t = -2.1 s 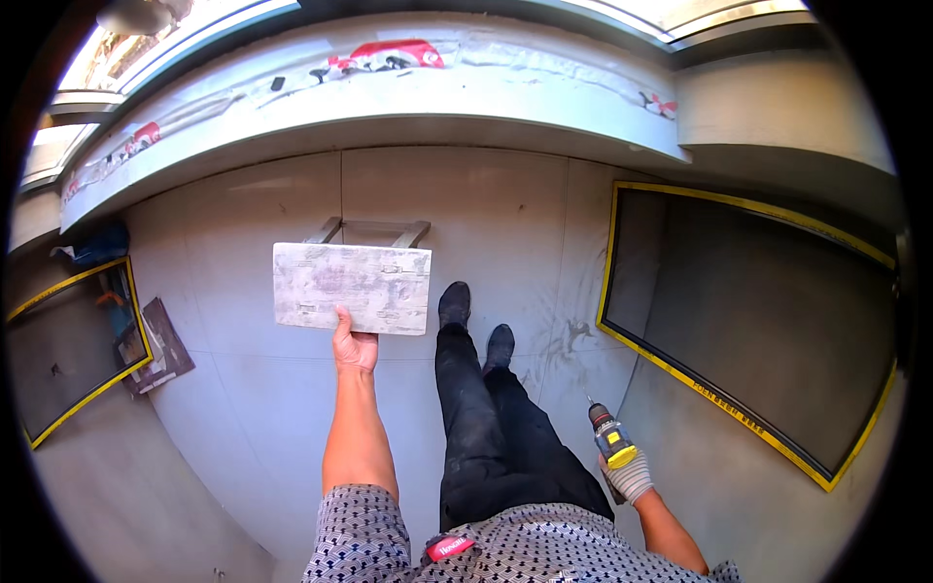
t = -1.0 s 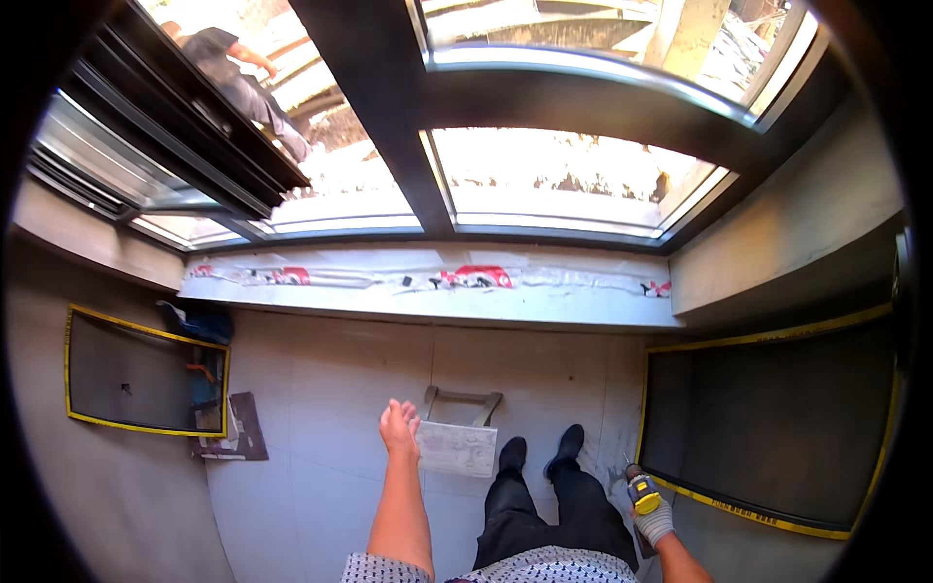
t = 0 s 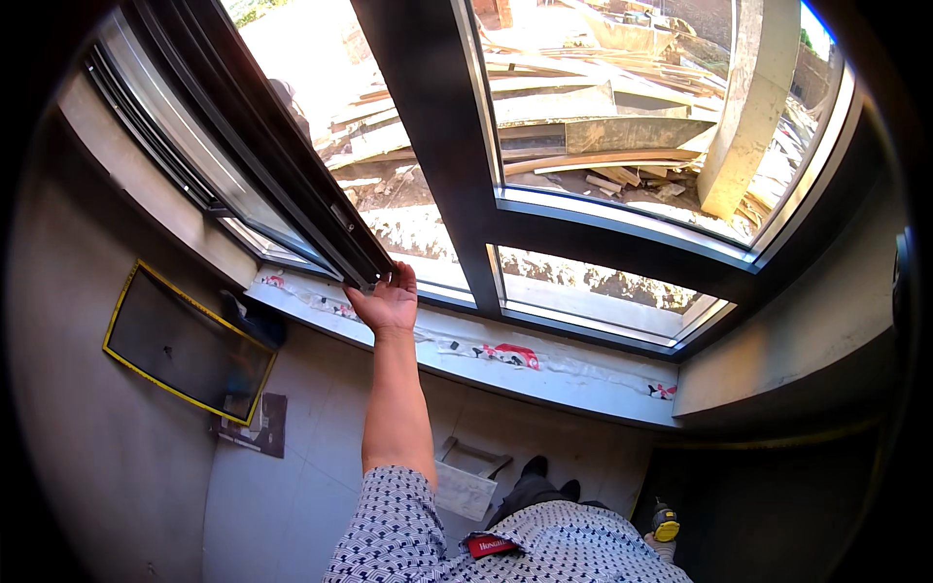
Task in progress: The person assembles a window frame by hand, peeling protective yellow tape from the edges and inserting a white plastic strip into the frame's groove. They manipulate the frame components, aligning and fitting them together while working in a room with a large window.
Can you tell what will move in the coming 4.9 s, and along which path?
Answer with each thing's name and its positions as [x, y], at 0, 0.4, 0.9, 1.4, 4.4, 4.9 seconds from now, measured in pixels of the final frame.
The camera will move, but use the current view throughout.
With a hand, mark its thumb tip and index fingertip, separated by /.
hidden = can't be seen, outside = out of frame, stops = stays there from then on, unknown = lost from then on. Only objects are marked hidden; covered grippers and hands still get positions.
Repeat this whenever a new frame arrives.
yellow and black cordless drill: [665, 522] [658, 516] [652, 528] [649, 535] [658, 549] [656, 553]
dark-framed glass window sash: [226, 157] [199, 209] [184, 224] [112, 235] stops
dark-framed glass window sash: [641, 105] [641, 105] [641, 105] [641, 105] hidden [229, 389]
left hand: [346, 276]/[384, 262] [309, 322]/[354, 303] [269, 397]/[280, 364] [455, 231]/[474, 226] unknown
right hand: [648, 535]/[654, 532] [640, 527]/[648, 525] [636, 533]/[641, 534] [635, 540]/[640, 537] [646, 558]/[650, 554] [641, 568]/[648, 562]

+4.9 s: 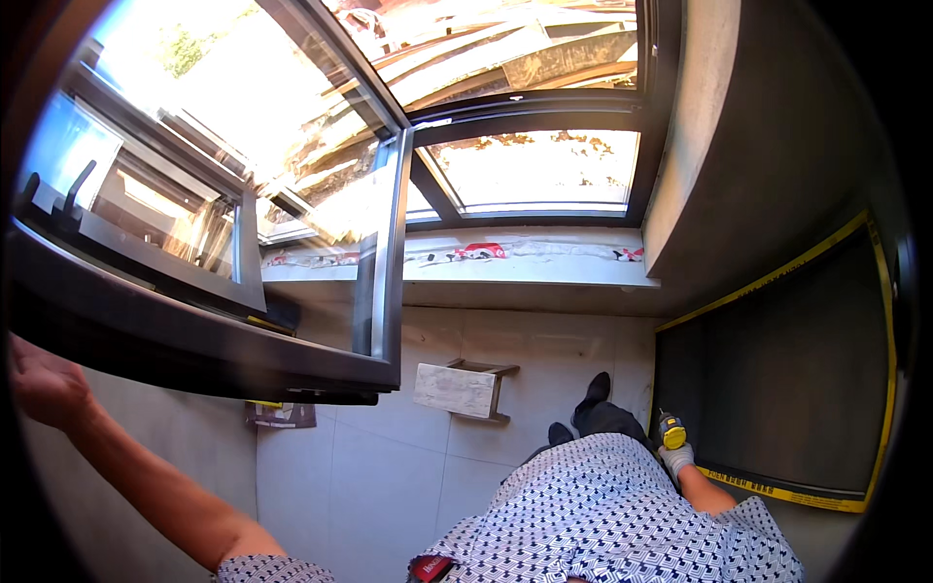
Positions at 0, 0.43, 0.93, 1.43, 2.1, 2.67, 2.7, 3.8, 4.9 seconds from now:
yellow and black cordless drill: [671, 430] [661, 387] [655, 324] [634, 336] [616, 313] [615, 332] [616, 335] [594, 299] [610, 239]
dark-framed glass window sash: [157, 207] [157, 207] [157, 207] [157, 207] [159, 227] [182, 204] stops
dark-framed glass window sash: [233, 197] [200, 198] [205, 179] [200, 192] [214, 187] [237, 132] [241, 123] [269, 163] [382, 124]
right hand: [659, 449]/[667, 443] [653, 406]/[660, 399] [655, 350]/[661, 342] [634, 362]/[642, 358] [623, 341]/[631, 336] [615, 361]/[624, 360] [615, 363]/[623, 362] [598, 329]/[602, 324] [602, 244]/[623, 255]

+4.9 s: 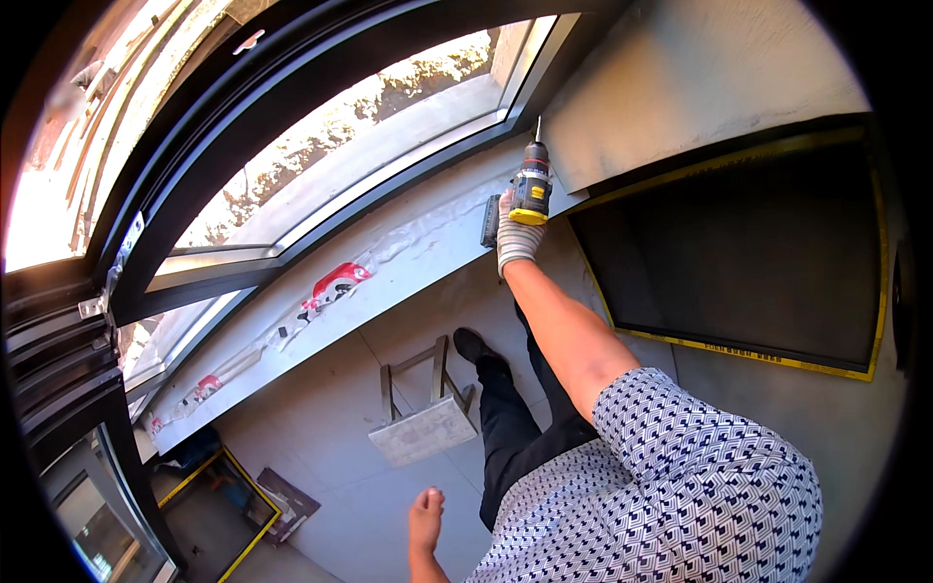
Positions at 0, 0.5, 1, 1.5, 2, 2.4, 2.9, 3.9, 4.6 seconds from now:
yellow and black cordless drill: [529, 192] [500, 209] [505, 215] stops
left hand: [433, 492]/[433, 490] [373, 466]/[381, 462] [412, 430]/[416, 426] [428, 382]/[437, 384] [524, 357]/[526, 365] [508, 393]/[510, 399] [461, 393]/[468, 395] [353, 215]/[363, 210] [325, 186]/[336, 179]
right hand: [499, 188]/[529, 184] [507, 212]/[503, 214] [573, 292]/[581, 286] [794, 327]/[803, 331] [857, 336]/[868, 340] [858, 332]/[868, 336] [862, 336]/[873, 341] [867, 372]/[880, 378] [866, 376]/[878, 382]

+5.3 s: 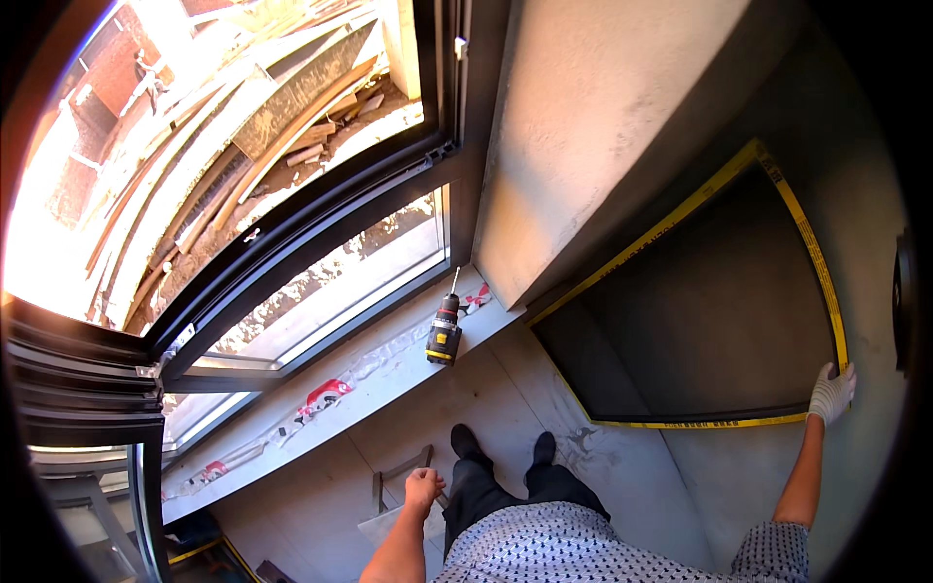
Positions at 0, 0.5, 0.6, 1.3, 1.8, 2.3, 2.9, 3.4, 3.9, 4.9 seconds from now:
dark mesh screen frame with yellow tape: [700, 313] [711, 299] [711, 302] [695, 303] [687, 301] [688, 306] [667, 333] [655, 341] [581, 385] [529, 453]
strip of yellow protective tape: hidden hidden hidden hidden hidden hidden hidden hidden [821, 440] [797, 498]
left hand: [433, 468]/[435, 470] [459, 449]/[460, 448] [486, 457]/[487, 457] [502, 483]/[501, 484] [503, 486]/[501, 485] [516, 503]/[514, 505] [607, 456]/[601, 458] [799, 367]/[777, 351] [816, 351]/[792, 354] [796, 442]/[765, 441]
right hand: [836, 365]/[854, 364] [825, 365]/[847, 356] [824, 365]/[846, 356] [826, 364]/[846, 355] [828, 361]/[840, 344] [833, 385]/[834, 369] [827, 421]/[821, 390] [827, 419]/[820, 388] [832, 409]/[810, 415] [808, 512]/[793, 500]

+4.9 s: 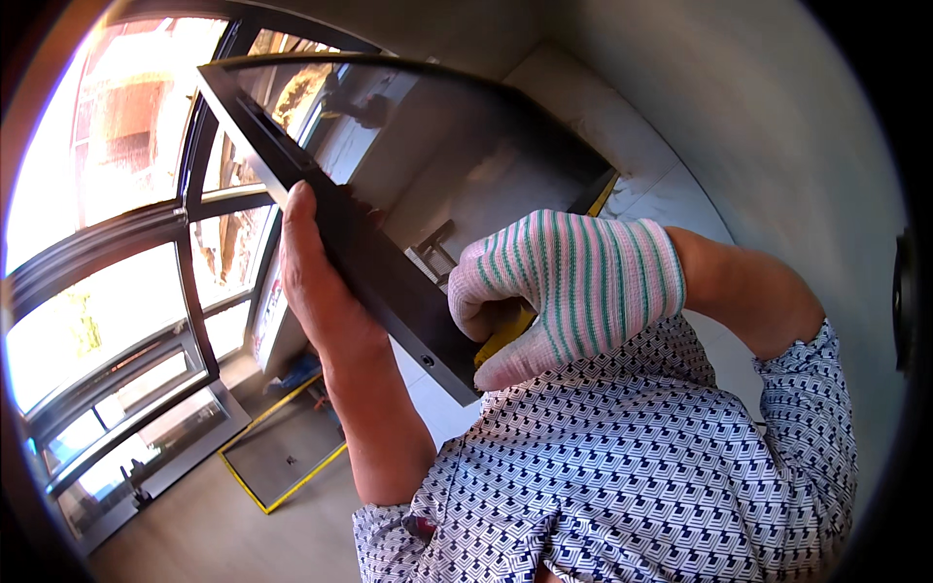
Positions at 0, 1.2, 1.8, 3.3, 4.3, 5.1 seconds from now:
dark mesh screen frame with yellow tape: [423, 197] [396, 207] [388, 216] [400, 198] [414, 168] [371, 159]
strip of yellow protective tape: [503, 335] [485, 367] [480, 364] [560, 224] [567, 237] [496, 268]
left hand: [292, 192]/[329, 183] [293, 217]/[320, 215] [294, 222]/[317, 224] [292, 218]/[313, 212] [265, 212]/[263, 212] [229, 174]/[233, 159]
right hand: [494, 381]/[503, 332] [495, 411]/[484, 351] [477, 385]/[477, 357] [501, 334]/[497, 313] [407, 382]/[421, 364] [568, 240]/[574, 236]

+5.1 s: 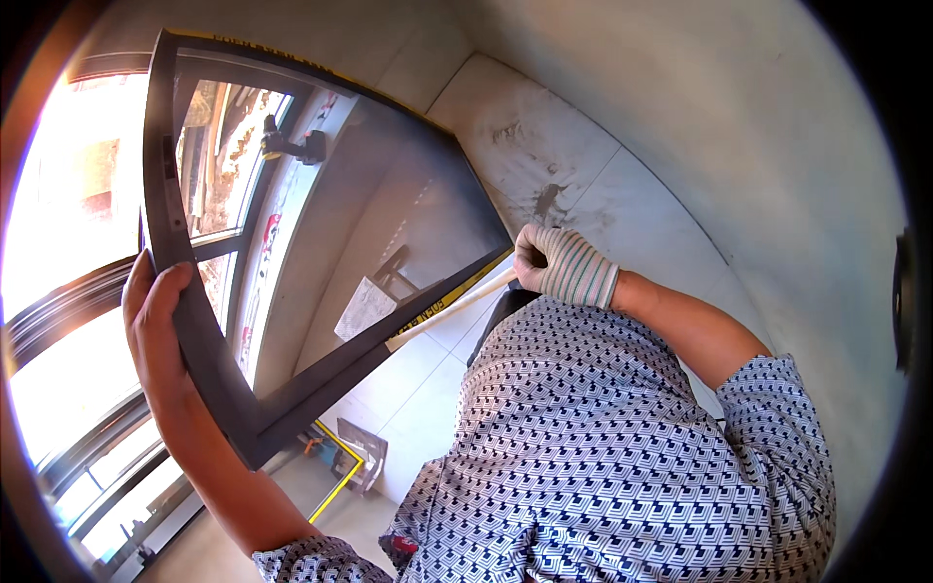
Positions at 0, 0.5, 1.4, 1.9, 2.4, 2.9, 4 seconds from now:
dark mesh screen frame with yellow tape: [313, 226] [311, 216] [301, 259] [297, 254] [296, 249] [287, 243] [364, 277]
strip of yellow protective tape: [452, 306] [393, 342] [496, 296] [604, 275] [805, 287] [713, 222] [474, 76]
left hand: [181, 266]/[183, 247] [188, 255]/[187, 234] [190, 324]/[187, 325] [185, 321]/[185, 331] [185, 313]/[184, 321] [186, 319]/[179, 318] [335, 436]/[315, 439]
right hand: [519, 268]/[524, 262] [431, 340]/[435, 339] [602, 280]/[607, 271] [751, 288]/[755, 280] [813, 269]/[817, 269] [630, 193]/[640, 189] outside

